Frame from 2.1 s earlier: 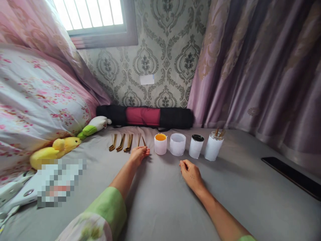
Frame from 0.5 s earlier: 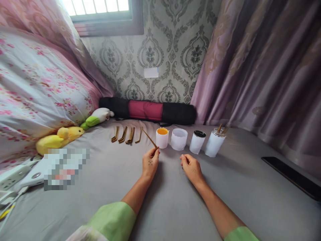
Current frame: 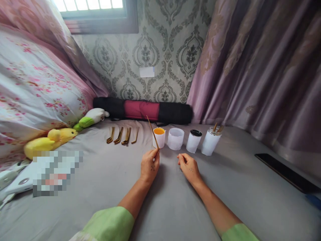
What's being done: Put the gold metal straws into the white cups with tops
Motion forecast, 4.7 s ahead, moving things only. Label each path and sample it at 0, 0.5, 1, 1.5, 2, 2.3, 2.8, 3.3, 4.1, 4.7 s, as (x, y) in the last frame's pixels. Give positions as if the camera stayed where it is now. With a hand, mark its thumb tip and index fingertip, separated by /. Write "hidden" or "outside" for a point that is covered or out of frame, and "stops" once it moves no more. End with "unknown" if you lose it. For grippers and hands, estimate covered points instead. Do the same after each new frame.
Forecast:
gold metal straw: (153, 133) (168, 134) (175, 138) (183, 144) (185, 153) (185, 153) (186, 153) (187, 152) (185, 155) (184, 157)
left hand: (160, 154)/(162, 149) (161, 156)/(164, 152) (163, 157)/(166, 153) (165, 160)/(169, 155) (167, 162)/(170, 158) (166, 161)/(169, 159) (166, 157)/(168, 157) (168, 156)/(171, 159) (170, 160)/(172, 161) (168, 158)/(170, 160)
right hand: (180, 155)/(177, 158) (181, 155)/(178, 156) (180, 154)/(177, 155) (178, 155)/(176, 153) (179, 154)/(176, 154) (178, 154)/(177, 154) (180, 154)/(178, 153) (180, 154)/(178, 154) (192, 151)/(189, 153) (206, 149)/(203, 150)

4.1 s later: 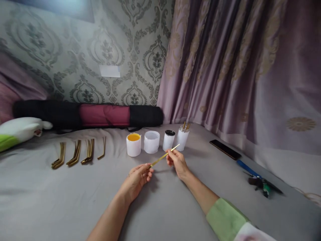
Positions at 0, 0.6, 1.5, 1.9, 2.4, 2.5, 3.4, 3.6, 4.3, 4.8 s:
gold metal straw: (165, 156) (164, 157) (177, 152) (192, 139) (199, 128) (199, 125) (196, 115) (194, 118) (188, 121) (189, 125)
left hand: (150, 165)/(152, 165) (148, 163)/(150, 164) (142, 162)/(146, 163) stops
right hand: (170, 150)/(167, 152) (181, 145)/(178, 147) (195, 137)/(193, 139) (210, 126)/(208, 127) (217, 114)/(215, 116) (217, 111)/(215, 113) (206, 99)/(203, 102) (203, 102)/(200, 104) (192, 110)/(190, 112) (191, 115)/(189, 116)

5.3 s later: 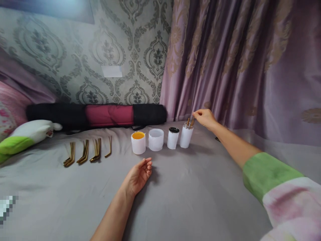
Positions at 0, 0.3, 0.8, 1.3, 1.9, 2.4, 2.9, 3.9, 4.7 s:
left hand: (147, 161)/(150, 159) (147, 160)/(150, 159) (147, 160)/(150, 159) (147, 161)/(150, 159) (147, 161)/(150, 159) (146, 160)/(149, 159) (147, 159)/(148, 159) (146, 161)/(146, 158) (126, 153)/(126, 153)
right hand: (193, 114)/(193, 115) (193, 119)/(192, 120) (194, 119)/(192, 120) (195, 119)/(193, 119) (197, 119)/(194, 119) (201, 120)/(198, 121) (175, 143)/(174, 147) (166, 152)/(163, 157) (165, 153)/(162, 156)

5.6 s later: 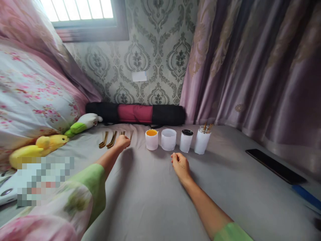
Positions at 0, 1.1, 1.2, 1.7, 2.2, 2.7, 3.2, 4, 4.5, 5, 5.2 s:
gold metal straw: hidden hidden hidden hidden hidden hidden hidden (133, 138) (137, 142) (136, 144) (138, 145)

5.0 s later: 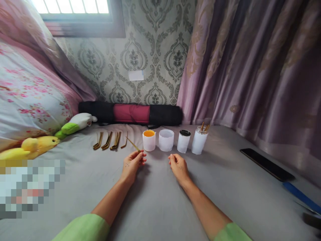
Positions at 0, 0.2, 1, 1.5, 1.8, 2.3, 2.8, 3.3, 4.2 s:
gold metal straw: (134, 145) (136, 146) (149, 136) (160, 139) (164, 142) (173, 149) (172, 152) (173, 151) (171, 153)
left hand: (144, 153)/(144, 151) (144, 153)/(144, 152) (152, 160)/(155, 155) (152, 162)/(157, 157) (153, 164)/(159, 159) (156, 167)/(162, 164) (157, 167)/(161, 166) (158, 164)/(162, 165) (157, 164)/(161, 166)
right hand: (172, 155)/(169, 159) (171, 155)/(168, 159) (169, 157)/(167, 160) (168, 156)/(165, 158) (167, 156)/(164, 157) (165, 160)/(163, 156) (165, 157)/(163, 158) stops

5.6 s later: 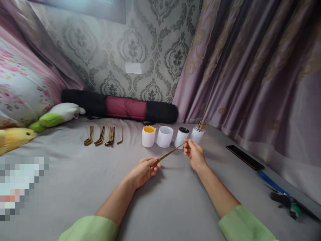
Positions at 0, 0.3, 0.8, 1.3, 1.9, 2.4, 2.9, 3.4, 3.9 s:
gold metal straw: (171, 152) (172, 151) (189, 129) (196, 118) (188, 123) (186, 125) stops
left hand: (159, 160)/(160, 160) (157, 159)/(159, 159) (150, 155)/(153, 153) (146, 153)/(150, 152) stops
right hand: (189, 140)/(185, 141) (188, 139)/(186, 141) (206, 114)/(203, 117) (209, 102)/(205, 105) (192, 109)/(191, 113) (187, 114)/(187, 117) (184, 119)/(184, 121) stops

